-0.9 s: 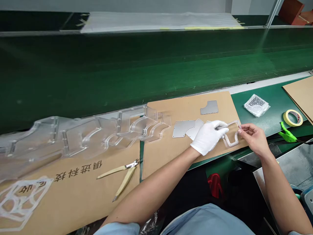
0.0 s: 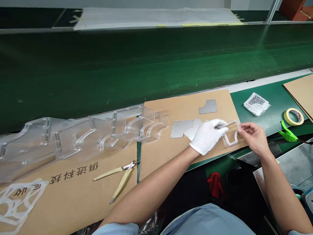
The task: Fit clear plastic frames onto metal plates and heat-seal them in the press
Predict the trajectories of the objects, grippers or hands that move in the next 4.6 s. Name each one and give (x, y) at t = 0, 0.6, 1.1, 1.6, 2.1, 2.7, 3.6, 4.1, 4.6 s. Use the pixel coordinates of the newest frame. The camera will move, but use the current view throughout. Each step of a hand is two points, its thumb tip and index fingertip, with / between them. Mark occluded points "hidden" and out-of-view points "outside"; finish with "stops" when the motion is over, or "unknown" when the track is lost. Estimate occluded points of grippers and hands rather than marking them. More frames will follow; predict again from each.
left hand: (226, 129)/(227, 126) (226, 130)/(227, 125) (232, 136)/(231, 138) (233, 140)/(233, 144) (231, 139)/(233, 143) (224, 140)/(225, 144) (217, 134)/(222, 134) (225, 130)/(223, 133) (225, 129)/(222, 130)
right hand: (238, 129)/(239, 126) (237, 129)/(240, 125) (237, 130)/(240, 125) (236, 129)/(239, 123) (235, 129)/(239, 122) (237, 134)/(239, 127) (235, 144)/(224, 141) (233, 144)/(224, 141) (231, 145)/(223, 143)

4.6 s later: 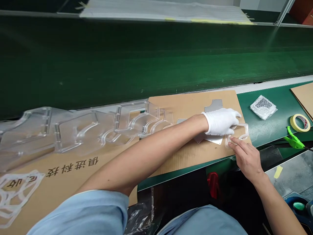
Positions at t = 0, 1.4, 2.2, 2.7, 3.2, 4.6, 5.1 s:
clear plastic frame: (238, 134) (235, 135) (236, 135) (236, 136) (236, 136) (235, 135) (239, 141)
translucent white gasket: (238, 133) (235, 134) (236, 134) (236, 134) (237, 135) (236, 134) (241, 140)
left hand: (231, 132)/(228, 132) (231, 121)/(234, 123) (232, 121)/(234, 123) (233, 121)/(235, 124) (235, 124)/(236, 125) (233, 128)/(232, 135) (239, 140)/(237, 145)
right hand: (237, 148)/(228, 145) (243, 128)/(240, 123) (242, 123)/(243, 124) (242, 124)/(243, 124) (243, 125)/(243, 125) (245, 130)/(244, 126) (250, 141)/(248, 139)

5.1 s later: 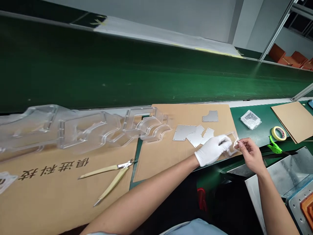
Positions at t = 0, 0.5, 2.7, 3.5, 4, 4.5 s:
clear plastic frame: (231, 144) (232, 152) (228, 144) stops
translucent white gasket: (232, 144) (235, 159) hidden hidden hidden hidden
left hand: (231, 143)/(229, 148) (237, 150)/(232, 155) outside outside outside unknown
right hand: (240, 144)/(238, 144) (246, 151)/(242, 150) unknown

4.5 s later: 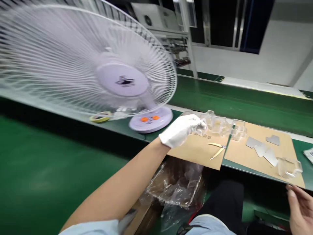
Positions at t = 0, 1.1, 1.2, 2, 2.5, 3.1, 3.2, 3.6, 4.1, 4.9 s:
translucent white gasket: (200, 129) (303, 213) (307, 215) (312, 214) outside outside outside outside (311, 212) (303, 189)
left hand: (208, 124)/(207, 130) (299, 199)/(298, 193) (301, 199)/(300, 197) (309, 196)/(296, 195) outside/(299, 201) outside/(302, 204) outside/(303, 205) outside/(303, 205) (303, 198)/(295, 202) (293, 179)/(287, 184)
right hand: (286, 190)/(286, 187) outside/(301, 191) outside/(303, 191) outside outside outside outside outside outside outside/(312, 192)

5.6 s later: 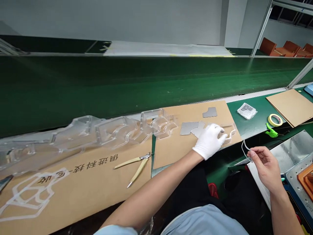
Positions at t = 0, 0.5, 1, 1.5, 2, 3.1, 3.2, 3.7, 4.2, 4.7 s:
clear plastic frame: (227, 134) (231, 126) (231, 132) stops
translucent white gasket: (246, 150) (256, 155) (252, 148) (234, 136) (230, 130) stops
left hand: (226, 135)/(224, 136) (227, 130)/(226, 131) (225, 134)/(230, 129) (229, 133)/(228, 135) (225, 127)/(225, 129) (223, 126)/(223, 124) (223, 126)/(223, 123) stops
right hand: (251, 152)/(250, 150) (261, 155)/(259, 153) (257, 149)/(256, 148) (242, 131)/(242, 133) (237, 126)/(237, 127) (235, 126)/(236, 127) (235, 126)/(236, 127) (235, 125)/(236, 128) (235, 126)/(236, 127) (234, 128)/(235, 125)

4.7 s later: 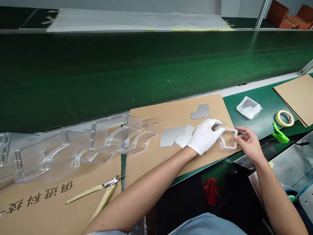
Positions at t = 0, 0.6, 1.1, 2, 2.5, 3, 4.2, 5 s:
left hand: (222, 129)/(221, 126) (222, 127)/(219, 132) (222, 128)/(219, 132) (220, 130)/(219, 131) (214, 128)/(215, 129) (220, 134)/(216, 140) (216, 132)/(218, 127) (221, 130)/(221, 131)
right hand: (234, 135)/(235, 129) (233, 133)/(234, 128) (234, 129)/(235, 131) (227, 130)/(230, 132) (223, 131)/(226, 132) (223, 131)/(223, 132) (223, 140)/(224, 130) (232, 130)/(233, 128)

